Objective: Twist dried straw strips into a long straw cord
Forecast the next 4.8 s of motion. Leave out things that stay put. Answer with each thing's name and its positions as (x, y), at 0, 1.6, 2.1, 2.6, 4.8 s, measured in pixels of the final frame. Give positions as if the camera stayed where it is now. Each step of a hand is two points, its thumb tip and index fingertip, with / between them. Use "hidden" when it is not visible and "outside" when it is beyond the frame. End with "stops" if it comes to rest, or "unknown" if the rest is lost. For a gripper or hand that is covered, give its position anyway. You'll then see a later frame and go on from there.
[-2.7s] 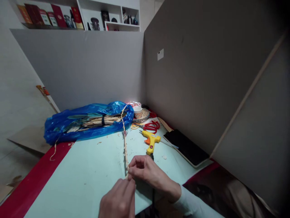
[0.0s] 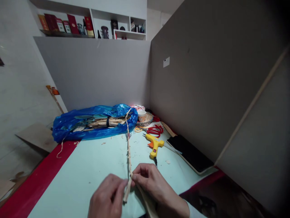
right hand: (145, 176)/(145, 181) (146, 179)/(143, 182) (146, 179)/(146, 184) (145, 178)/(145, 183) (144, 131)/(141, 131)

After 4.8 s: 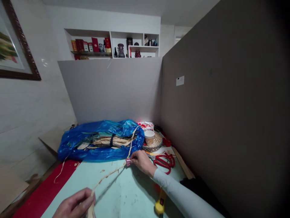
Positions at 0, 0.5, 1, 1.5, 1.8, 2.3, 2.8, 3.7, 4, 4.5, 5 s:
twisted straw cord: hidden hidden hidden (120, 147) (140, 88) (136, 146) (137, 145) (137, 146) (137, 146) (137, 147) (134, 144)
right hand: (146, 160)/(143, 159) (141, 162)/(141, 160) (143, 165)/(141, 161) (143, 163)/(143, 157) (143, 162)/(143, 158) (144, 161)/(144, 159) (145, 160)/(144, 160) (143, 160)/(144, 159) (146, 159)/(144, 159) (145, 161)/(143, 160) (146, 142)/(145, 146)

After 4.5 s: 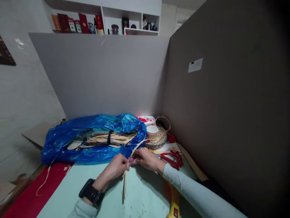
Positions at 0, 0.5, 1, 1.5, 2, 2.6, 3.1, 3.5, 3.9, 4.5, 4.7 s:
twisted straw cord: (137, 146) (134, 144) (139, 142) (141, 141) (142, 141) (143, 139) (140, 142) (139, 143) (140, 141) (143, 141) (144, 141)
wide dried straw strip: (193, 163) (193, 163) (193, 163) (193, 163) (193, 163) (185, 148) (179, 137) (168, 164) (139, 178) (145, 191) (145, 191)
left hand: (146, 164)/(143, 167) (146, 174)/(143, 181) (153, 173)/(147, 179) (150, 174)/(145, 180) (151, 173)/(145, 179) (150, 174)/(144, 178) (151, 176)/(145, 180) (151, 176)/(146, 179) (148, 174)/(145, 168) (152, 174)/(148, 178) (153, 174)/(148, 178)
right hand: (148, 162)/(145, 161) (149, 140)/(147, 145) (152, 155)/(154, 157) (153, 176)/(151, 177) (151, 181)/(149, 178) unknown

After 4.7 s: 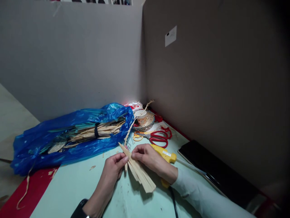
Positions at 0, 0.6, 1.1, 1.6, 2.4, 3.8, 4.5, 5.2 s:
wide dried straw strip: (140, 171) (136, 164) (137, 164) (136, 166) (140, 166) (139, 169) (138, 172) (138, 169)
left hand: (145, 154)/(142, 159) (147, 157)/(145, 158) (146, 158)/(144, 160) (145, 158)/(143, 161) (145, 155)/(141, 161) (145, 157)/(145, 156) stops

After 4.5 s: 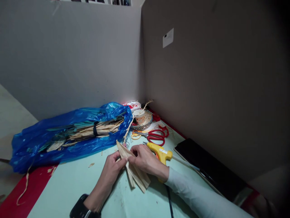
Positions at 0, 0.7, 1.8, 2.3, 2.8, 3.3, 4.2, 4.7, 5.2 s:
wide dried straw strip: (136, 168) (136, 166) (159, 126) (166, 137) stops
narrow dried straw strip: hidden hidden (132, 172) (140, 167) (140, 175) (139, 183) (158, 181) (158, 181) (158, 186)
left hand: (143, 156)/(145, 152) (142, 153)/(143, 152) (144, 156)/(142, 160) (141, 153)/(143, 154) (140, 152)/(134, 150) (142, 153)/(139, 154) (143, 153)/(140, 155) (141, 153)/(141, 153) (142, 150)/(141, 156)
right hand: (144, 158)/(146, 159) (144, 155)/(147, 158) (173, 124)/(171, 122) (144, 143)/(144, 146) (146, 148)/(147, 151) (146, 154)/(147, 157) (144, 153)/(144, 156) (146, 152)/(145, 154) (145, 154)/(146, 160)

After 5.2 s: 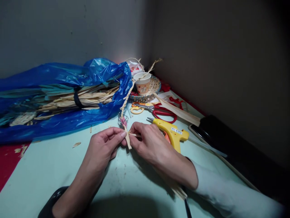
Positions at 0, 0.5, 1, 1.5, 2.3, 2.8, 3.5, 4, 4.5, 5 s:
twisted straw cord: (128, 95) (126, 95) (123, 96) (121, 98) (117, 97) (119, 98) (119, 95) (118, 93) (120, 97) (118, 95)
narrow dried straw strip: (165, 179) (158, 178) (145, 177) (159, 190) (108, 166) (112, 166) (113, 165) (108, 164) hidden hidden
left hand: (141, 130)/(139, 136) (141, 132)/(138, 136) (143, 135)/(137, 138) (142, 133)/(136, 138) (138, 137)/(135, 137) (135, 139)/(131, 137) (134, 142)/(134, 149) (135, 138)/(135, 139) (140, 137)/(139, 146) (138, 137)/(138, 151)
right hand: (145, 134)/(147, 141) (144, 136)/(144, 142) (144, 135)/(143, 142) (144, 142)/(146, 159) (136, 134)/(141, 143) (141, 139)/(139, 147) (140, 139)/(138, 141) (139, 137)/(139, 139) (144, 138)/(140, 146) (143, 150)/(136, 144)

